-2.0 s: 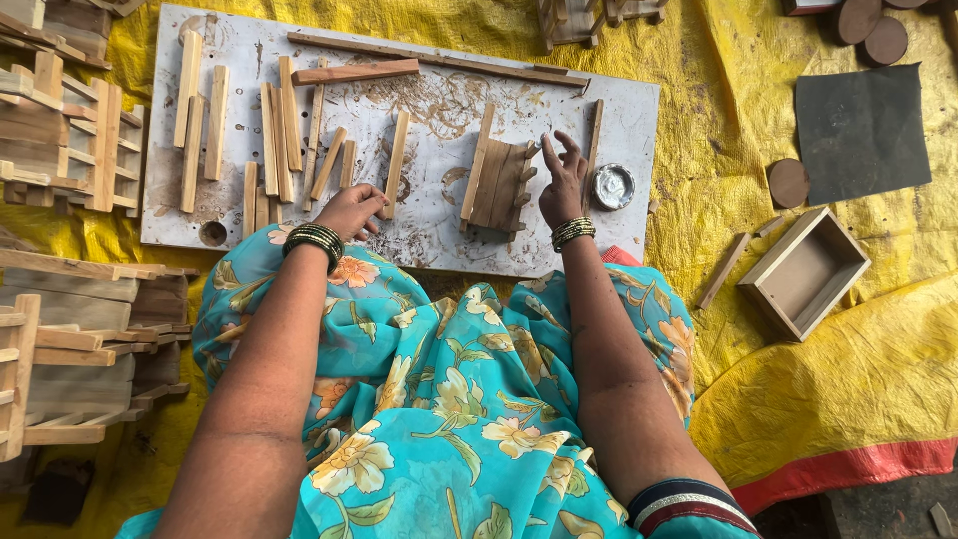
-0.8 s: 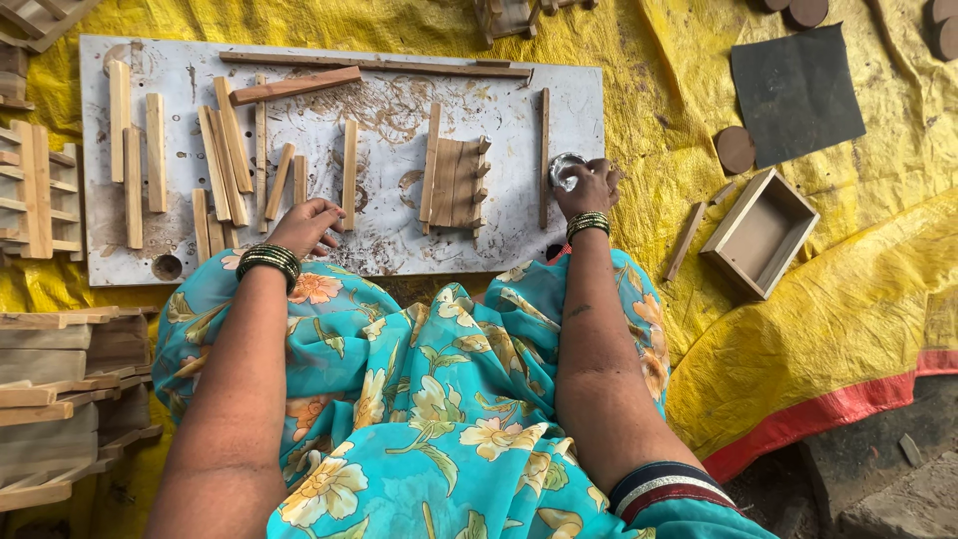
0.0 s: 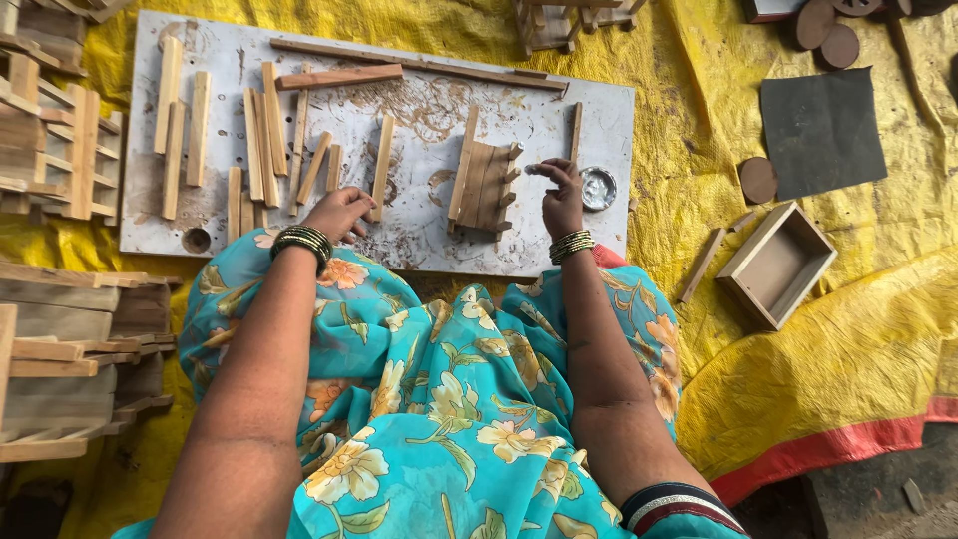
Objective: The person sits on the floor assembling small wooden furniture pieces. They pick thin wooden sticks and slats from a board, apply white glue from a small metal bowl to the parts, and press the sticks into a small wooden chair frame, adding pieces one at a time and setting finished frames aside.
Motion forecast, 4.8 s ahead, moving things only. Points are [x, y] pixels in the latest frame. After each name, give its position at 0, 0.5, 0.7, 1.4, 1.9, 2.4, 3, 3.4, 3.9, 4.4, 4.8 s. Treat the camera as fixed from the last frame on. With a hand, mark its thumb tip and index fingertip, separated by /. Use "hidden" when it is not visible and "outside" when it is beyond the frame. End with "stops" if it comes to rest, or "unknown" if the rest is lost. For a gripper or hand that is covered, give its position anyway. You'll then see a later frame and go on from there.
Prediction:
right hand: [554, 197]/[531, 164] [549, 200]/[523, 166] [548, 204]/[521, 168] [551, 198]/[520, 172] [559, 201]/[530, 171] [549, 212]/[518, 185] [546, 224]/[523, 179] [546, 222]/[516, 187] [546, 219]/[513, 181] [570, 205]/[547, 174] [628, 221]/[608, 191]

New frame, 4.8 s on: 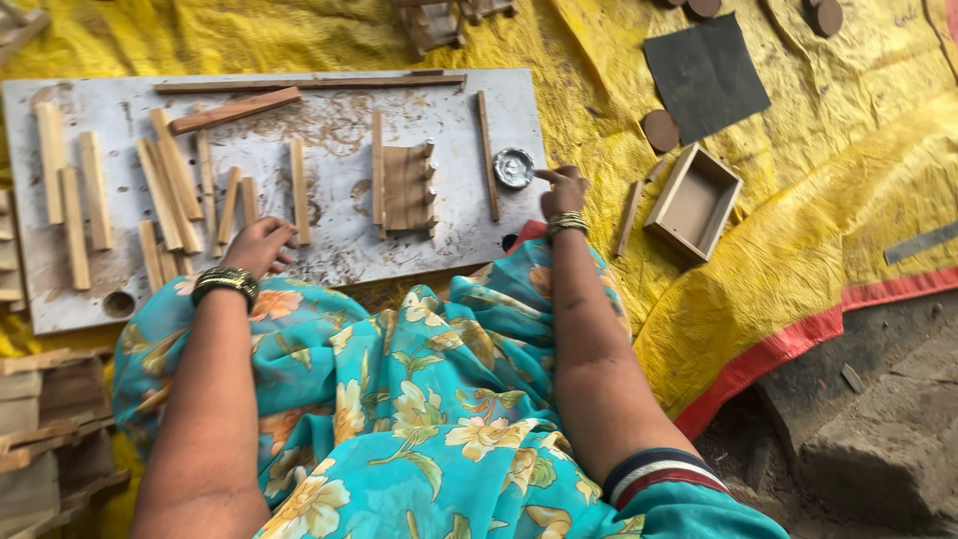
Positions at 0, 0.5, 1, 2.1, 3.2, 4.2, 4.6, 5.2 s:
left hand: [298, 221]/[304, 226] [297, 229]/[301, 236] [296, 229]/[303, 235] [311, 211]/[311, 217] [296, 215]/[297, 215] [297, 207]/[294, 203] stops
right hand: [555, 192]/[530, 167] [533, 191]/[516, 159] [532, 183]/[510, 162] [484, 227]/[440, 201] [473, 221]/[444, 196] [507, 194]/[527, 157] [491, 194]/[495, 158] [491, 195]/[496, 160]

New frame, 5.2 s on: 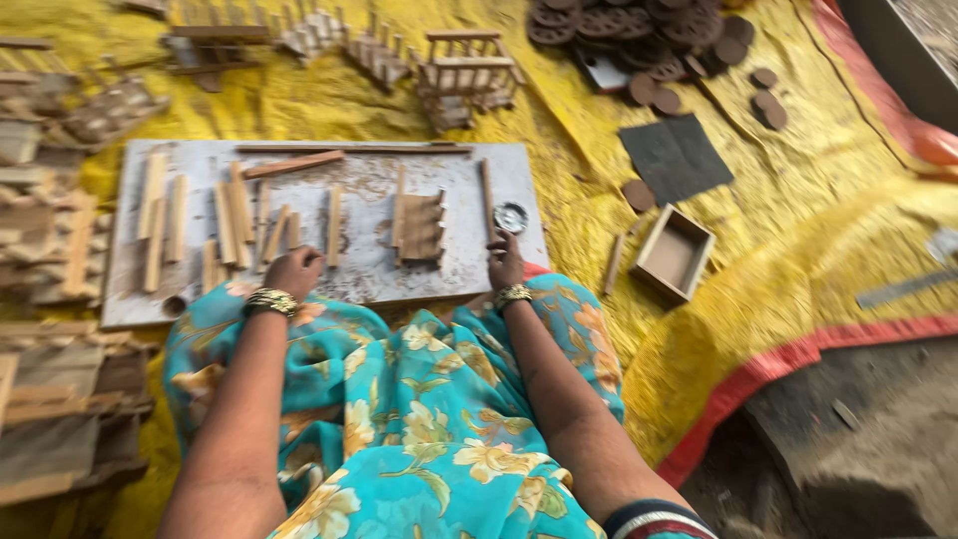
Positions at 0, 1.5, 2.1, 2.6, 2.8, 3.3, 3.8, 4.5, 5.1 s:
light wooden stick: [334, 226] [332, 232] [310, 215] [251, 227] [220, 259] [303, 238] [378, 242] [416, 253] [444, 241]
left hand: [329, 249]/[330, 246] [335, 252]/[323, 237] [334, 233]/[316, 226] [289, 231]/[272, 222] [261, 261]/[250, 250] [346, 270]/[331, 249] [397, 258]/[395, 252] [423, 285]/[406, 270] [444, 287]/[420, 261]
right hand: [493, 244]/[497, 215] [524, 237]/[544, 203] [519, 232]/[541, 219] [520, 225]/[544, 214] [513, 224]/[546, 206] [530, 224]/[553, 199] [499, 236]/[533, 202] [415, 276]/[428, 237] [443, 268]/[473, 234]

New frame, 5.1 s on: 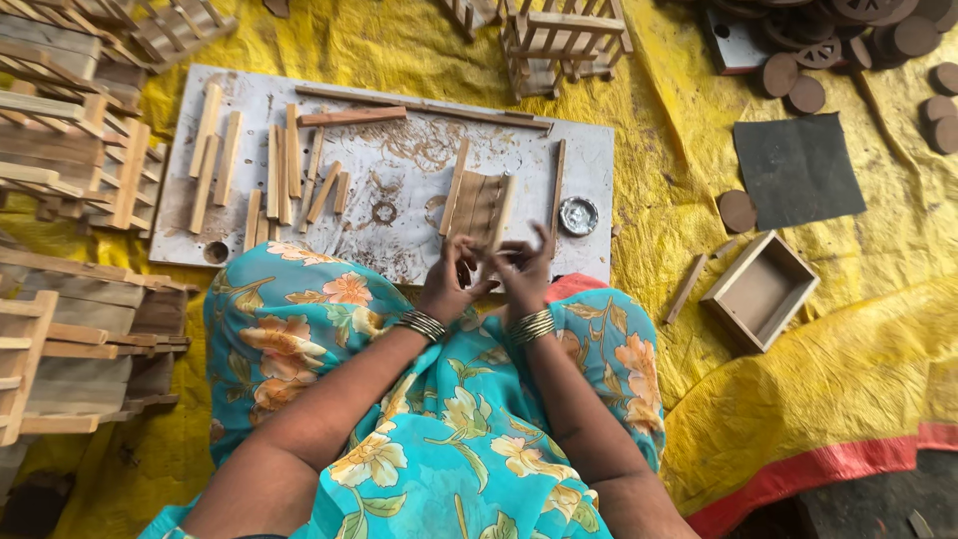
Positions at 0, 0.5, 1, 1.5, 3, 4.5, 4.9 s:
light wooden stick: [498, 228] [543, 211] [552, 218] [535, 209] [513, 194] stops
left hand: [488, 278]/[469, 245] [458, 209]/[462, 206] [440, 185]/[457, 190] [434, 195]/[451, 202] [418, 189]/[423, 182] stops
right hand: [493, 254]/[532, 222] [538, 213]/[580, 189] [544, 212]/[568, 197] [534, 205]/[551, 185] [514, 219]/[535, 193] [511, 214]/[532, 189] [556, 197]/[577, 166]

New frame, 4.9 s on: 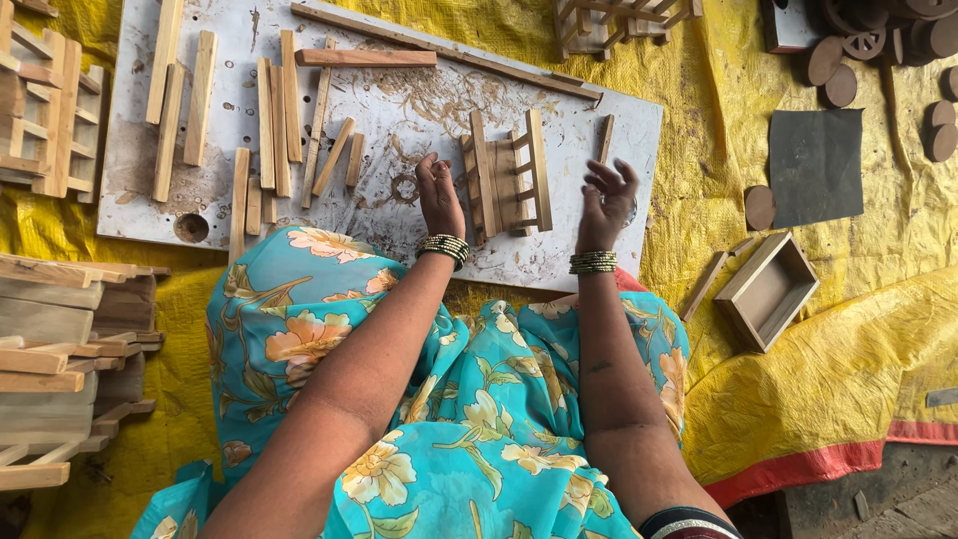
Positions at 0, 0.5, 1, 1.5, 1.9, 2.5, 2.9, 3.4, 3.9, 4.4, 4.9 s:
left hand: [438, 152]/[434, 140] [444, 154]/[440, 141] [443, 156]/[437, 143] [444, 154]/[438, 142] [443, 154]/[435, 142] [438, 155]/[431, 142] [436, 154]/[429, 142] [437, 153]/[428, 141] [431, 148]/[424, 136] [458, 183]/[463, 180] [458, 184]/[467, 163]
right hand: [589, 177]/[619, 147] [547, 171]/[580, 121] [540, 172]/[568, 123] [541, 171]/[561, 129] [539, 172]/[556, 131] [534, 171]/[553, 130] [531, 169]/[550, 129] [530, 170]/[548, 129] [547, 167]/[583, 120] [535, 211]/[546, 162] [525, 220]/[533, 170]

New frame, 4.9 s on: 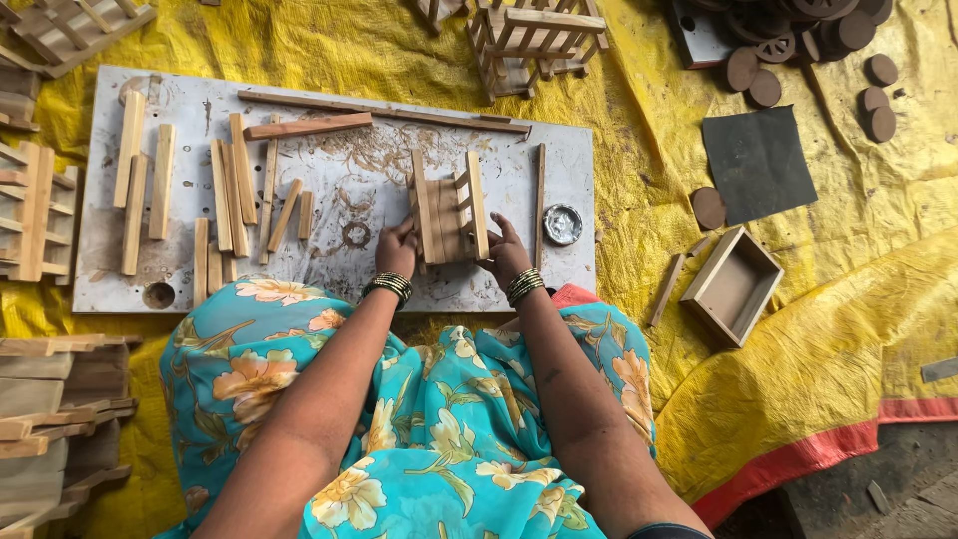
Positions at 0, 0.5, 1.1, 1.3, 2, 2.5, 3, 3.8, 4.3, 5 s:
light wooden stick: [477, 204] [479, 206] [488, 205] [492, 197] [429, 125] [124, 96] outside [69, 224] [451, 236] [539, 292]
small wooden frame with railings: [446, 216] [448, 215] [454, 212] [454, 204] [388, 161] [86, 179] outside [26, 311] [389, 290] [488, 313]
left hand: [417, 226]/[423, 206] [425, 219]/[432, 203] [440, 229]/[431, 202] [443, 218]/[434, 188] [373, 187]/[368, 171] [100, 245]/[76, 210] outside [39, 393]/[12, 362] [330, 315]/[332, 295] [416, 335]/[425, 310]
right hand: [485, 250]/[488, 204] [481, 251]/[489, 203] [481, 244]/[485, 200] [491, 237]/[492, 198] [498, 222]/[505, 182] [496, 221]/[502, 181] [494, 194]/[495, 162] [543, 230]/[551, 192] [502, 328]/[516, 274] [538, 339]/[535, 297]

